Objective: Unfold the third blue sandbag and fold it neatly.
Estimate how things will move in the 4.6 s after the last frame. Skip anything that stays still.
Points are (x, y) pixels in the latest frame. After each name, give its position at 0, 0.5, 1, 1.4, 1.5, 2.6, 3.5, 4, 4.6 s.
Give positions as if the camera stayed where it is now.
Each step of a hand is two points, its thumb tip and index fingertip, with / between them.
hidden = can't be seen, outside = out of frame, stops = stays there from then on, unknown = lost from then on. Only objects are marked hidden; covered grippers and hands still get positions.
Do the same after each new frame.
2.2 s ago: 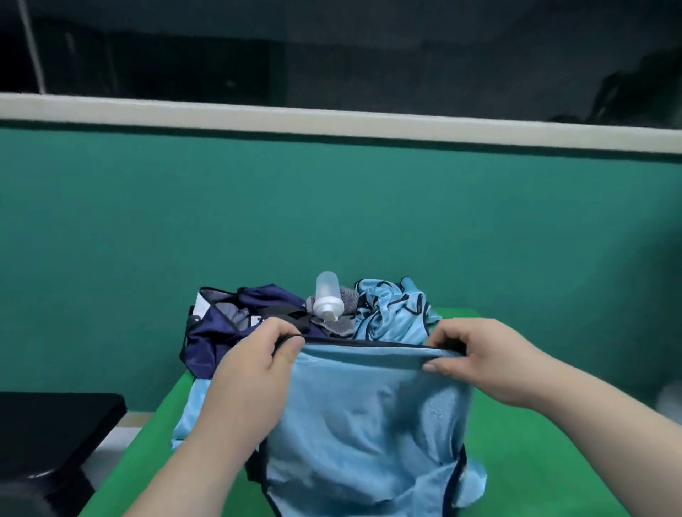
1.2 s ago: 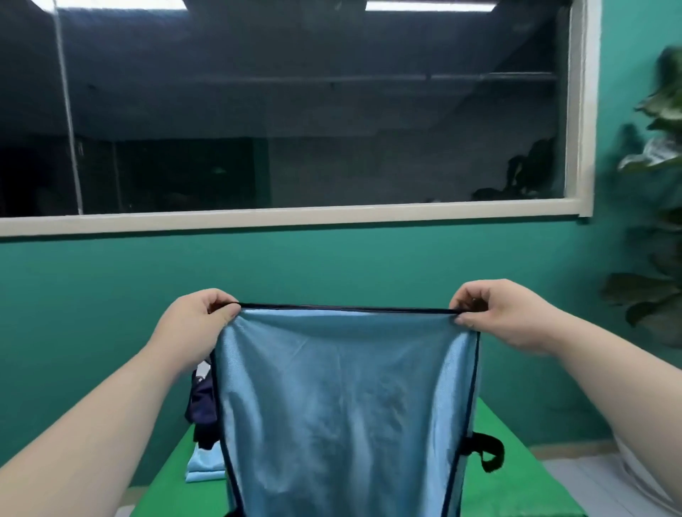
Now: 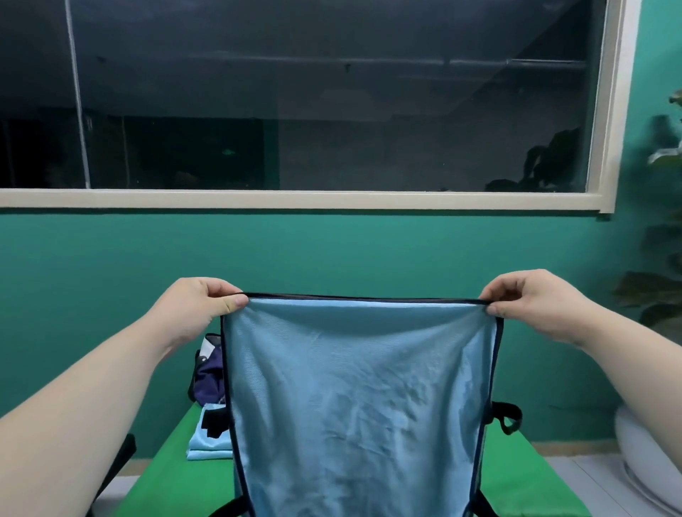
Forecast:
light blue training vest with black trim: (360, 418) (366, 368) (367, 269) (392, 344) (387, 377) (403, 473) (391, 477) (385, 480) (368, 459)
left hand: (246, 299)/(245, 303) (282, 293)/(281, 291) (287, 195)/(289, 189) (299, 344)/(300, 341) (301, 376)/(300, 375) (288, 476)/(289, 475) (313, 404)/(312, 399) (317, 433)/(317, 424) (310, 413)/(311, 407)
right hand: (488, 311)/(481, 306) (455, 300)/(455, 299) (454, 194)/(453, 188) (482, 336)/(479, 328) (487, 367)/(485, 361) (540, 473)/(522, 458) (462, 405)/(457, 398) (435, 427)/(426, 420) (329, 406)/(330, 401)

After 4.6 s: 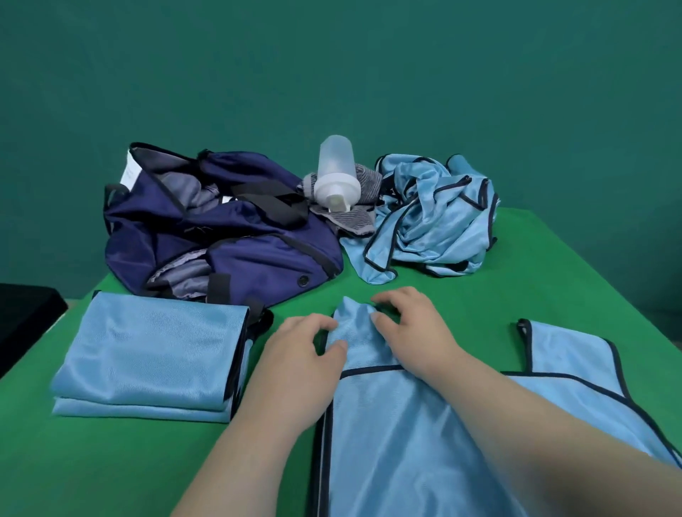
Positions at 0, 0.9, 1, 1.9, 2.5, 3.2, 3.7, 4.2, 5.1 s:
light blue training vest with black trim: (464, 442) (447, 441) (447, 437) (449, 440) (451, 443) (481, 482) (501, 495) (493, 491) (505, 496)
left hand: (342, 334)/(342, 319) (342, 329)/(341, 302) (350, 330)/(345, 295) (344, 328)/(327, 285) (370, 356)/(353, 315) (358, 367)/(354, 359) (346, 373)/(348, 371) (339, 376)/(344, 368) (340, 382)/(345, 389)
right hand: (373, 311)/(371, 298) (378, 312)/(380, 307) (378, 313)/(378, 306) (379, 306)/(380, 298) (374, 322)/(364, 309) (543, 352)/(533, 351) (610, 404)/(613, 400) (611, 399)/(600, 383) (609, 403)/(622, 405)

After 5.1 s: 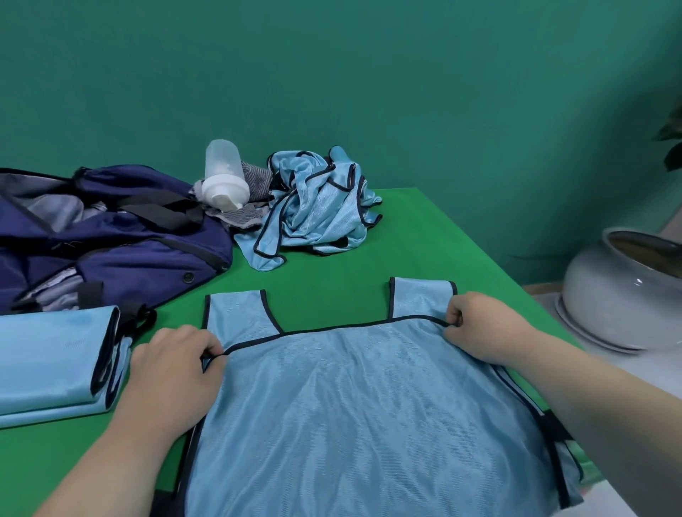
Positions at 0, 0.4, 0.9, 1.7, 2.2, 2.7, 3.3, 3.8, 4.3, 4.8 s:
light blue training vest with black trim: (364, 416) (363, 394) (356, 370) (348, 368) (350, 367) (351, 366) (344, 366) (347, 374) (361, 375) (352, 379)
left hand: (221, 357)/(220, 360) (211, 312)/(206, 311) (236, 294)/(226, 280) (221, 302)/(224, 292) (220, 306)/(226, 289) (218, 302)/(220, 285) (212, 295)/(212, 276) (225, 305)/(220, 283) (233, 403)/(228, 356) (214, 446)/(238, 402)
right hand: (447, 328)/(454, 327) (474, 291)/(467, 287) (436, 286)/(433, 278) (415, 275)/(409, 275) (415, 274)/(410, 272) (417, 273)/(413, 273) (416, 275)/(413, 274) (329, 328)/(325, 299) (282, 389)/(285, 341) (279, 391)/(282, 342)

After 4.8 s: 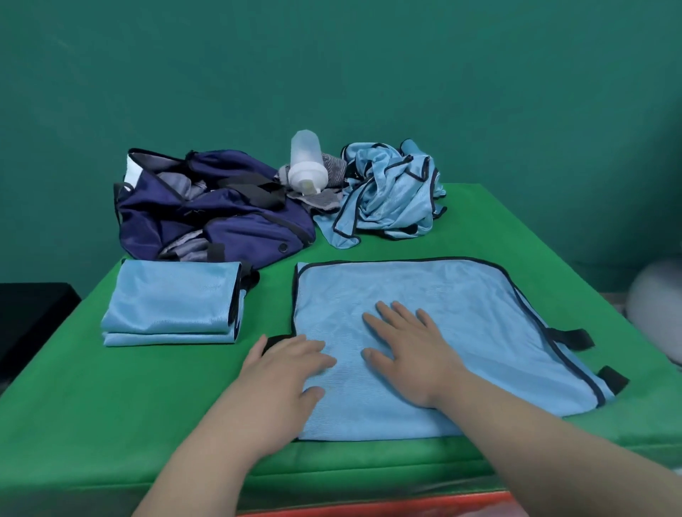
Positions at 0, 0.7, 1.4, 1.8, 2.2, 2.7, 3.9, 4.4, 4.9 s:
light blue training vest with black trim: (435, 341) (420, 344) (414, 347) (436, 354) (443, 358) (443, 350) (463, 366) (442, 363) (417, 336)
left hand: (323, 377)/(339, 348) (307, 420)/(338, 366) (389, 422)/(400, 385) (362, 451)/(341, 426) (330, 468)/(336, 441) (306, 438)/(319, 412) (277, 417)/(300, 389) (284, 358)/(298, 333) (315, 301)/(314, 276)
right hand: (366, 346)/(365, 309) (366, 348)/(365, 310) (503, 361)/(492, 349) (572, 411)/(570, 387) (604, 407)/(585, 391) (606, 401)/(590, 389) (649, 392)/(649, 383) (609, 340)/(598, 334) (522, 298)/(522, 280)

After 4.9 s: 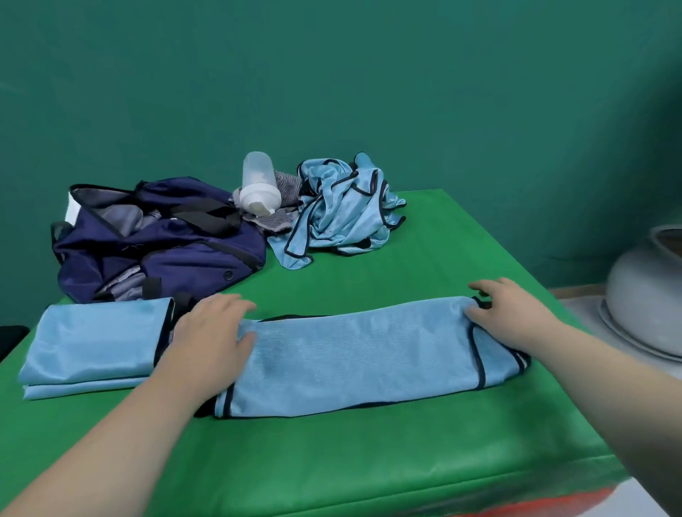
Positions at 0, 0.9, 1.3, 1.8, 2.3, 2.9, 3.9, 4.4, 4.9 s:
light blue training vest with black trim: (362, 357) (364, 354) (365, 355) (363, 356) (359, 356) (378, 354) (332, 372) (321, 363) (316, 356)
left hand: (251, 331)/(253, 305) (341, 382)/(338, 344) (343, 381)/(338, 346) (329, 372)/(327, 351) (318, 366)/(314, 340) (247, 442)/(271, 397) (257, 435)/(243, 423) (239, 416)/(232, 413) (220, 345)/(205, 336)
right hand: (469, 308)/(471, 289) (514, 363)/(524, 369) (523, 366)/(526, 365) (476, 369)/(460, 328) (446, 355)/(449, 313) (268, 369)/(259, 339) (261, 352)/(250, 351) (261, 323)/(245, 328) (277, 276)/(251, 275)

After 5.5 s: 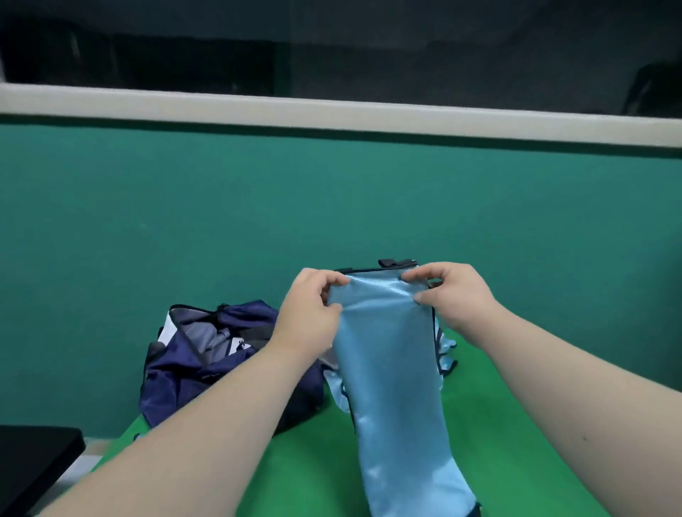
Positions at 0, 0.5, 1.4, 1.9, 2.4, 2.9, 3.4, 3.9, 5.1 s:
light blue training vest with black trim: (396, 389) (399, 348) outside outside outside outside (374, 516) outside outside
left hand: (332, 308)/(350, 285) (344, 311)/(374, 291) outside outside (328, 442)/(332, 427) (345, 434)/(352, 434) (350, 439)/(352, 435) (351, 444)/(355, 439) (341, 436)/(346, 443)
right hand: (416, 300)/(403, 281) (466, 323)/(452, 299) outside outside (395, 461)/(384, 432) (393, 444)/(391, 429) (386, 448)/(379, 422) (385, 450)/(378, 422) (411, 454)/(408, 433)

